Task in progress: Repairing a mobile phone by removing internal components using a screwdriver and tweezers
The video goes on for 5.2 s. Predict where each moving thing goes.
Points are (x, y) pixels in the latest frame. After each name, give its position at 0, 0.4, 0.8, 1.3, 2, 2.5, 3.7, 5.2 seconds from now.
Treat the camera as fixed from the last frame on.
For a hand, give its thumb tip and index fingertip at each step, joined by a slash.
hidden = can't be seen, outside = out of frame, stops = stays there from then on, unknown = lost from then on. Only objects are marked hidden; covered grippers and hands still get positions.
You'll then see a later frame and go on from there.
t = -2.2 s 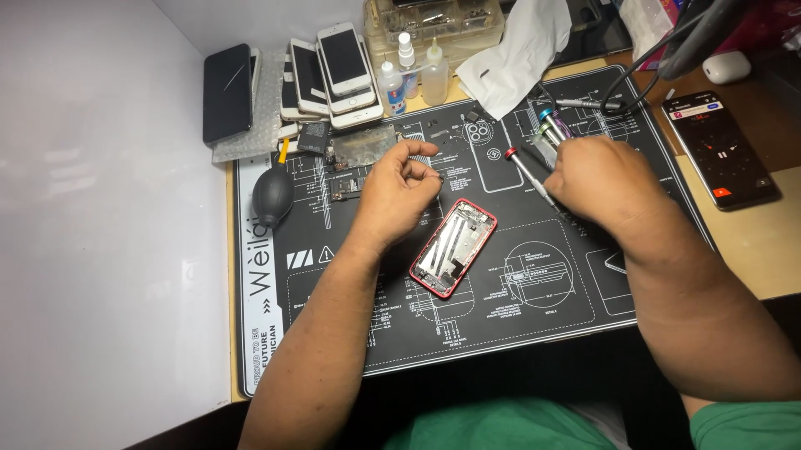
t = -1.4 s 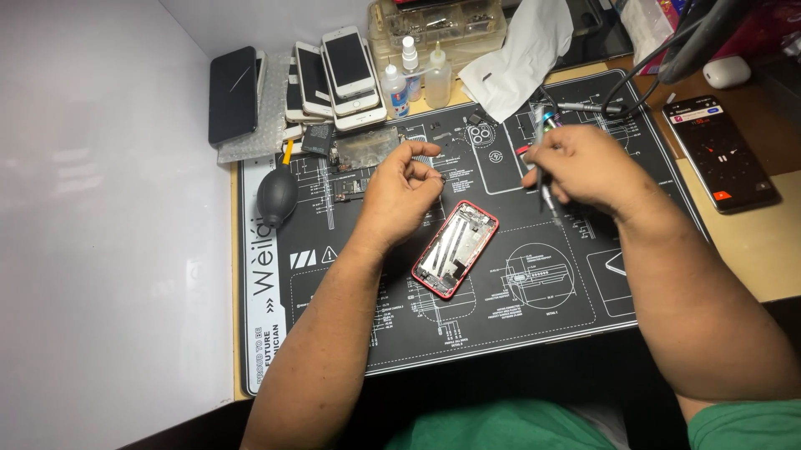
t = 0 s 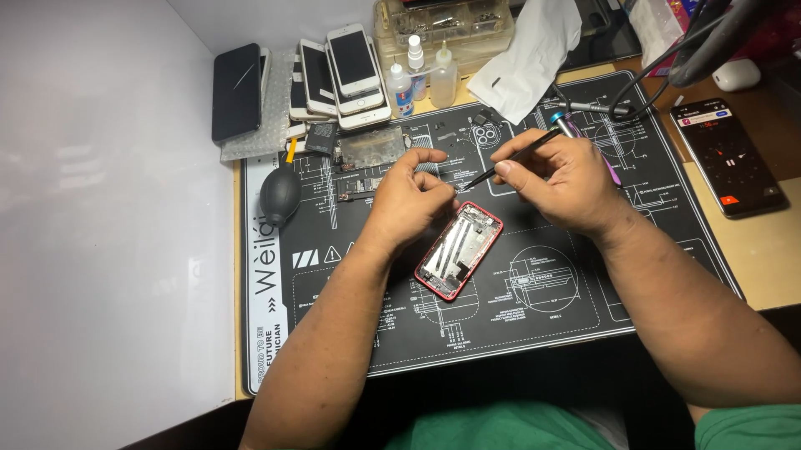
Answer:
black tweezers: (511, 160) (510, 160) (511, 162) (505, 176) (504, 172) (504, 172) (504, 176) (500, 184)
left hand: (452, 198)/(451, 164) (455, 199)/(454, 166) (454, 201)/(455, 171) (454, 217)/(459, 195) (456, 217)/(459, 198) (459, 219)/(459, 199) (462, 216)/(460, 196) (463, 215)/(456, 206)
right hand: (498, 165)/(494, 163) (498, 163)/(493, 164) (501, 163)/(495, 165) (497, 182)/(493, 185) (499, 181)/(495, 185) (498, 182)/(492, 183) (497, 185)/(491, 184) (490, 192)/(490, 191)

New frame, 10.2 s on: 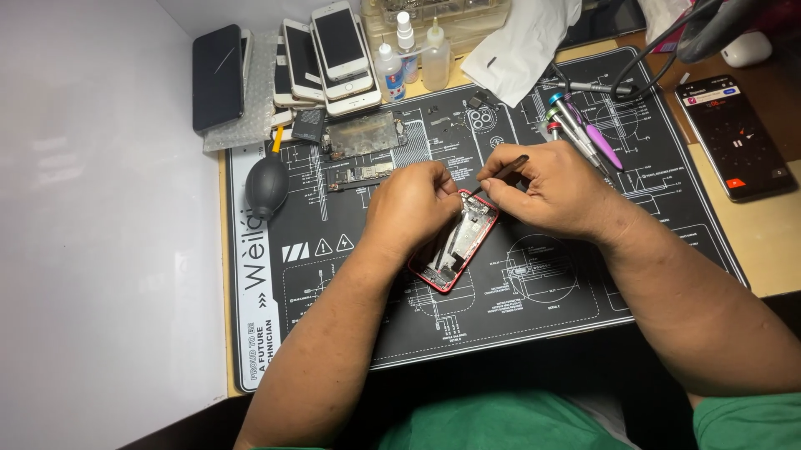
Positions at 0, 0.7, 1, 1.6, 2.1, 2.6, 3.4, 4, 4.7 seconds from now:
left hand: (455, 199)/(448, 201) (457, 200)/(448, 202) (456, 200)/(448, 203) (457, 200)/(449, 202) (457, 200)/(448, 202) (459, 201)/(448, 201) (459, 201)/(450, 201) (459, 202)/(448, 201) (448, 214)/(452, 214)

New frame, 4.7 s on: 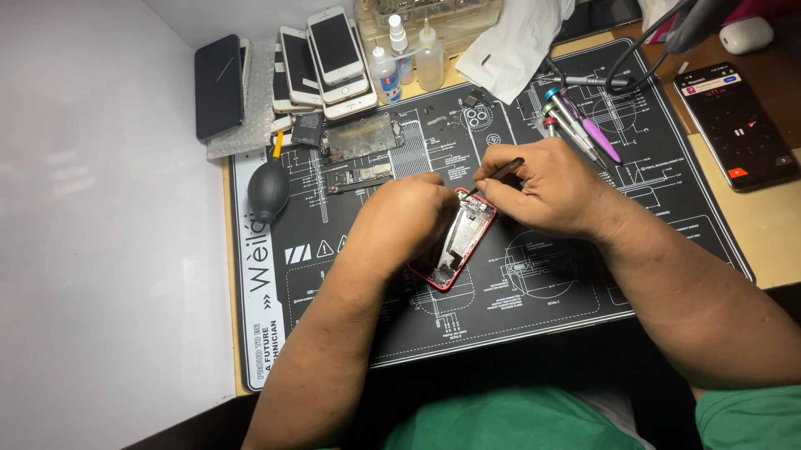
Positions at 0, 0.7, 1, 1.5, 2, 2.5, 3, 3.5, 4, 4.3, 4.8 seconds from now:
black tweezers: (496, 176) (497, 175) (501, 172) (505, 162) (504, 149) (501, 144) (496, 148) (506, 143) (537, 117) stops
left hand: (444, 213)/(449, 213) (451, 223)/(453, 227) (456, 219)/(456, 224) (454, 223)/(461, 221) (439, 217)/(451, 210) (466, 189)/(475, 176) (470, 199)/(474, 196) (461, 195)/(470, 185) (436, 155)/(448, 150) (463, 171)/(469, 167) (416, 149)/(423, 169)
right hand: (483, 183)/(485, 189) (486, 180)/(488, 186) (487, 176)/(491, 181) (492, 162)/(494, 177) (499, 153)/(494, 166) (498, 154)/(481, 146) (487, 176)/(477, 149) (485, 164)/(490, 141) (519, 122)/(532, 110) (514, 131)/(526, 118) (522, 129)/(534, 116)

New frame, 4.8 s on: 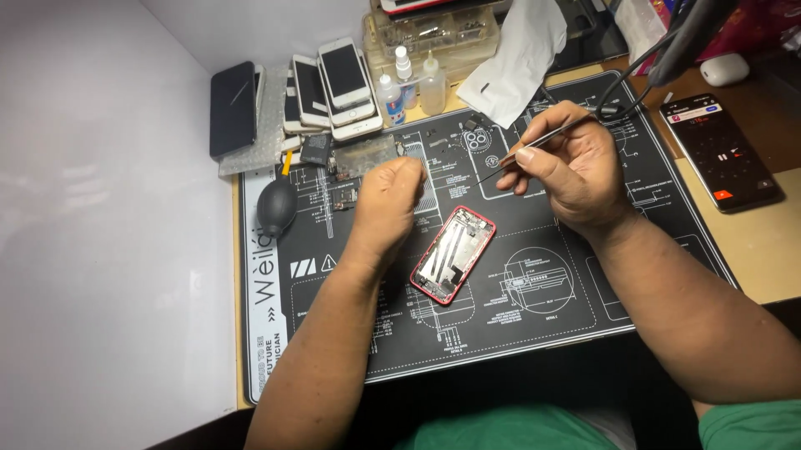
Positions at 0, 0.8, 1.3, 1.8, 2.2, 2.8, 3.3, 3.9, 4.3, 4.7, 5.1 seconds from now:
black tweezers: (532, 146) (497, 188) (497, 191) (494, 196) stops
left hand: (418, 169)/(425, 188) (451, 235)/(457, 229) (455, 238)/(459, 231) (457, 237)/(460, 231) (447, 232)/(452, 226) (454, 238)/(459, 230) (455, 237)/(461, 230) (455, 234)/(462, 227) (453, 237)/(459, 230) stops
right hand: (518, 152)/(529, 140) (488, 198)/(484, 197) (486, 202)/(480, 199) (485, 208)/(479, 204) (481, 206)/(480, 204) (477, 208)/(477, 202) (480, 205)/(482, 201) (482, 209)/(482, 205) (487, 200)/(489, 200) (484, 206)/(487, 206) (481, 208)/(485, 206)

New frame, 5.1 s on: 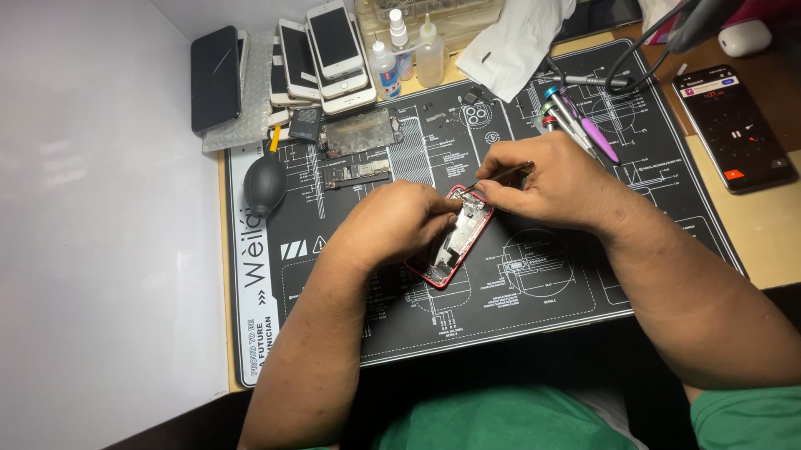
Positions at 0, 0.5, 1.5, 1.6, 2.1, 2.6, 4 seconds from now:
left hand: (449, 222)/(456, 214) (444, 215)/(452, 207) (446, 217)/(457, 206) (443, 214)/(451, 204) (443, 213)/(453, 203) (446, 222)/(452, 212) (443, 196)/(438, 196)

